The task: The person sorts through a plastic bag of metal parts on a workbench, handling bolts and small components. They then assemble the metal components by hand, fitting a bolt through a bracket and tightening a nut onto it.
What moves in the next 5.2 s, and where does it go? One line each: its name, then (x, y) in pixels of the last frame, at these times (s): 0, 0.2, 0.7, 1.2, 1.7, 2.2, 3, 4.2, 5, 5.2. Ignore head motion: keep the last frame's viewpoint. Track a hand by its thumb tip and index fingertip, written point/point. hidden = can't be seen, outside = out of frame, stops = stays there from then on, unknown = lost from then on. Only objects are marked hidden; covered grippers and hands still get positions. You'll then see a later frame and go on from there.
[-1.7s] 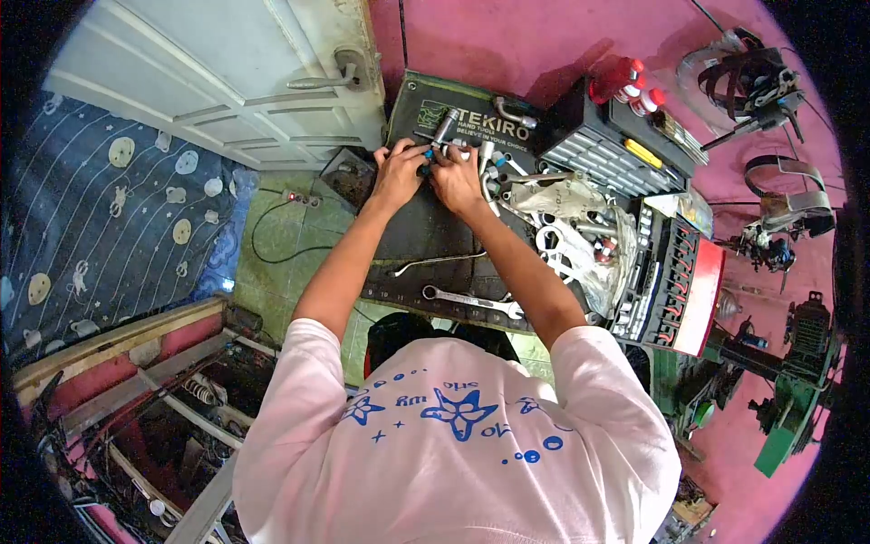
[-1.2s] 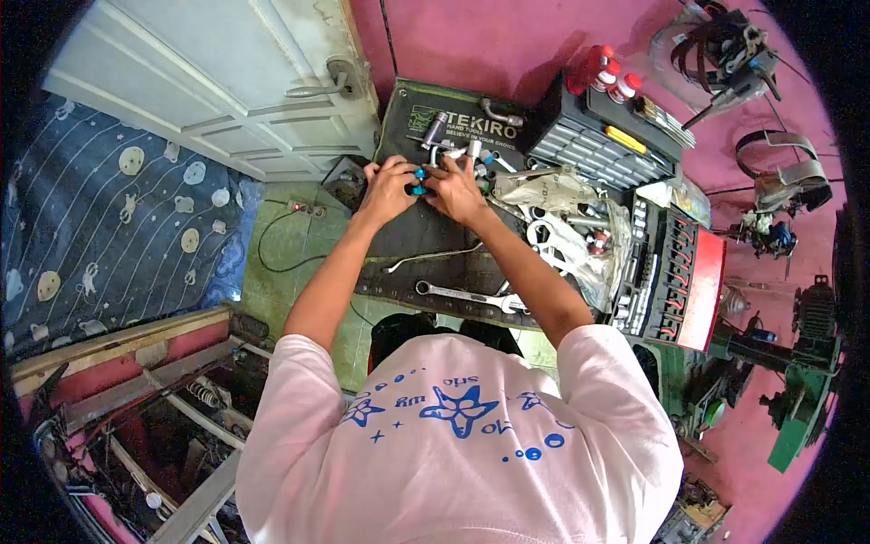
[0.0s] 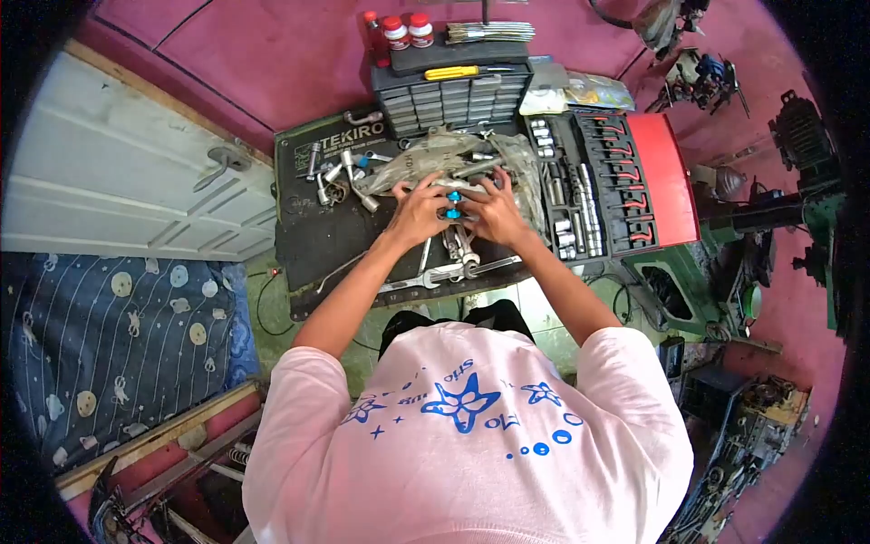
blue double-ended fitting: (453, 205) (472, 188) (483, 182) (484, 174) (482, 177) stops
small dark metal part: (336, 194) (336, 194) (336, 194) (336, 194) (336, 194) (336, 191) (336, 187) (337, 162) (487, 165) (496, 170)
left hand: (447, 222)/(450, 212) (462, 204)/(468, 194) (473, 195)/(480, 186) (473, 187)/(480, 178) (456, 175)/(462, 172) (374, 176)/(379, 170) (331, 201)/(335, 195) (341, 179)/(339, 173) (478, 184)/(482, 177) (487, 188)/(492, 181)
right hand: (464, 223)/(460, 208) (483, 207)/(478, 190) (493, 201)/(491, 183) (490, 191)/(489, 175) (477, 180)/(471, 171) (393, 177)/(388, 169) (343, 194)/(344, 192) (361, 167)/(351, 164) (500, 185)/(495, 178) (510, 192)/(507, 181)

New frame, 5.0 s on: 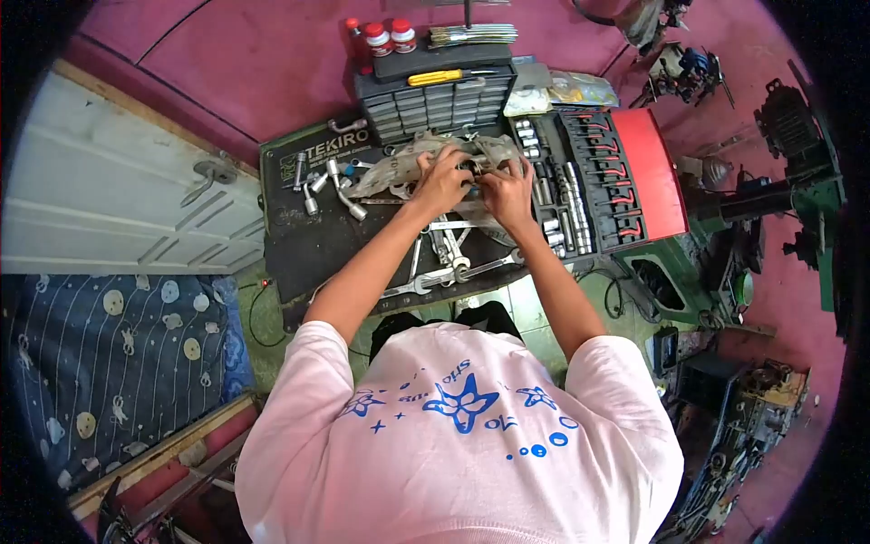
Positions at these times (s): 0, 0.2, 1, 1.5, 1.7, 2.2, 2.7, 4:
clear plastic parts bag: (424, 163) (424, 163) (442, 165) (444, 166) (449, 164) (442, 170) (445, 167) (441, 191)
small dark metal part: (473, 169) (483, 173) (494, 169) hidden hidden hidden hidden hidden
left hand: (465, 188)/(469, 181) (474, 192)/(478, 185) (485, 185)/(491, 182) (482, 178)/(488, 171) (428, 177)/(435, 168) (394, 194)/(404, 182) (410, 187)/(414, 178) (418, 235)/(414, 230)
right hand: (487, 188)/(482, 181) (498, 195)/(494, 184) (507, 172)/(511, 166) (505, 175)/(507, 168) (473, 184)/(471, 176) (439, 206)/(441, 202) (467, 214)/(464, 204) (449, 234)/(443, 225)

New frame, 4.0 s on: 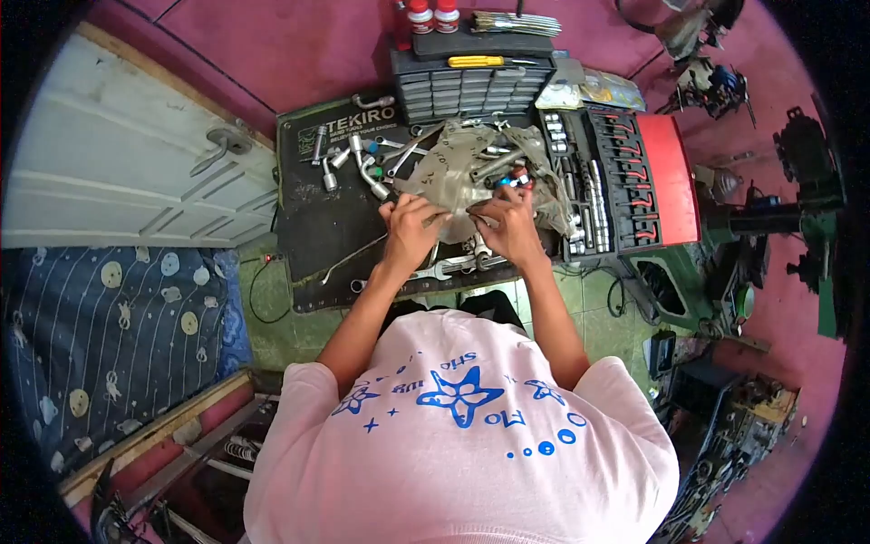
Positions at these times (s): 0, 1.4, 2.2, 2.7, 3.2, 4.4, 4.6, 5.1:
long silver elbow fitting: (372, 182) (367, 177) (470, 165) (493, 174) (469, 168) hidden hidden hidden
left hand: (448, 220)/(444, 214) (377, 203)/(368, 185) (460, 193)/(468, 172) (483, 200)/(490, 182) (460, 191)/(466, 173) (370, 167)/(375, 161) (334, 171)/(339, 165) (306, 173)/(310, 157)
right hand: (479, 222)/(474, 211) (391, 189)/(368, 181) (484, 191)/(472, 169) (504, 199)/(498, 178) (480, 193)/(473, 173) (390, 166)/(384, 159) (353, 166)/(350, 161) (325, 163)/(318, 157)

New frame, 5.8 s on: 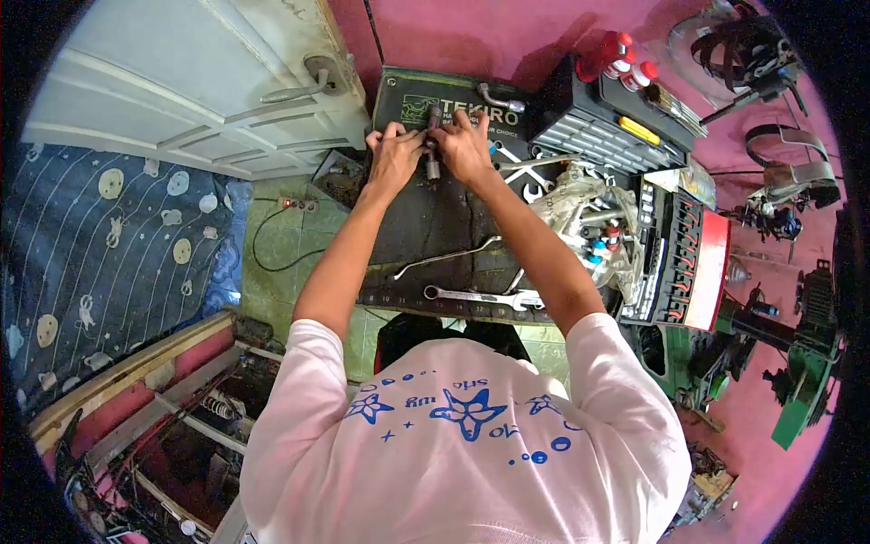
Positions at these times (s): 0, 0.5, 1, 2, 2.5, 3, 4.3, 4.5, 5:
straight steel fitting: (434, 128) (454, 146) (560, 175) (597, 227) (589, 224) hidden hidden hidden hidden
left hand: (419, 150)/(424, 135) (440, 136)/(448, 124) (551, 183)/(564, 181) (584, 235)/(592, 237) (572, 231)/(587, 231) (580, 226)/(588, 221) (473, 185)/(474, 139) (474, 186)/(472, 139) (477, 178)/(477, 139)
right hand: (443, 144)/(433, 132) (467, 143)/(459, 128) (577, 192)/(571, 181) (604, 247)/(603, 242) (594, 245)/(592, 236) (595, 238)/(593, 227) (497, 185)/(478, 144) stops

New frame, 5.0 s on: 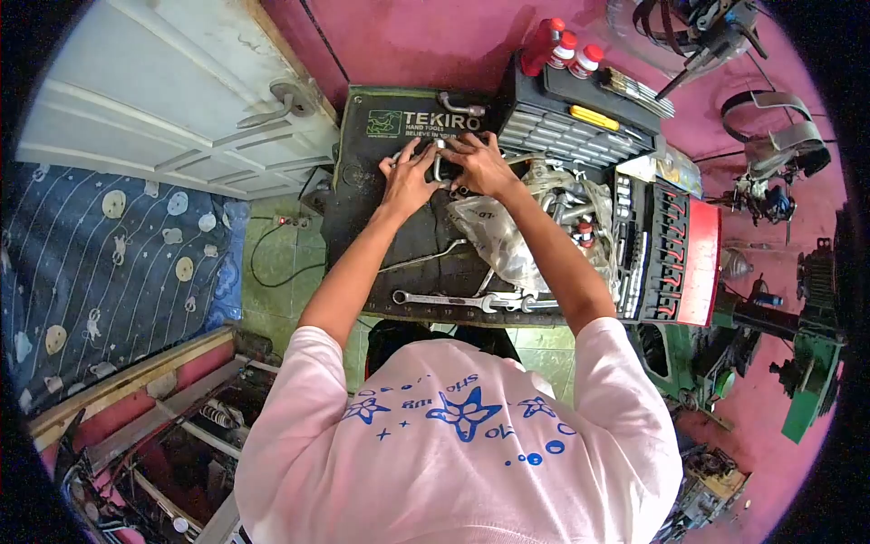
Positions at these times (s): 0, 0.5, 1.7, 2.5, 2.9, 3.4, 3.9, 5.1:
green-tipped elbow fitting: (438, 163) (435, 168) (535, 203) (578, 236) (578, 233) (589, 230) (589, 218) hidden
blue-capped metal fitting: (466, 160) (466, 160) (466, 160) (466, 160) (466, 160) (466, 160) (466, 160) (437, 150)
left hand: (439, 185)/(435, 146) (436, 193)/(432, 149) (518, 217)/(546, 179) (561, 251)/(583, 219) (562, 247)/(581, 219) (572, 239)/(587, 218) (570, 231)/(579, 220) (422, 160)/(426, 158)
right hand: (459, 187)/(440, 151) (461, 187)/(435, 155) (548, 226)/(549, 184) (584, 256)/(590, 221) (583, 259)/(588, 220) (587, 251)/(589, 224) (586, 237)/(584, 224) (446, 157)/(447, 158)

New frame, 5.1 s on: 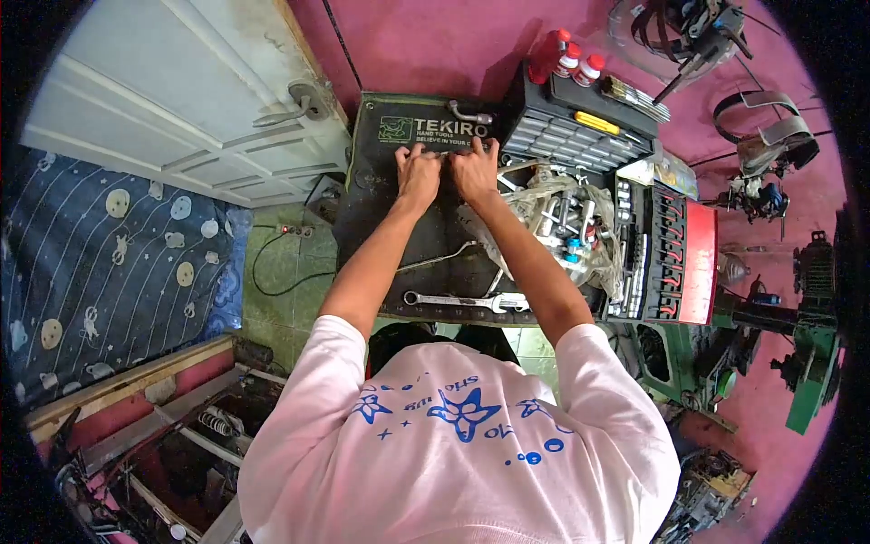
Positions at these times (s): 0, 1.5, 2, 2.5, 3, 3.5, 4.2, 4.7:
blue-capped metal fitting: (447, 155) (546, 194) hidden hidden hidden hidden hidden hidden
short silver elbow fitting: (407, 168) (407, 168) (407, 168) (407, 168) (407, 168) (408, 166) (409, 166) (459, 148)
left hand: (433, 164)/(437, 162) (538, 204)/(544, 194) (537, 221)/(534, 210) (534, 204)/(533, 197) (487, 189)/(488, 184) (408, 188)/(410, 181) (401, 195)/(401, 178) (447, 182)/(450, 163)
right hand: (457, 161)/(457, 162) (563, 211)/(556, 198) (558, 220)/(548, 208) (549, 204)/(544, 197) (505, 190)/(503, 183) (431, 196)/(421, 181) (420, 191)/(406, 177) (474, 181)/(459, 165)

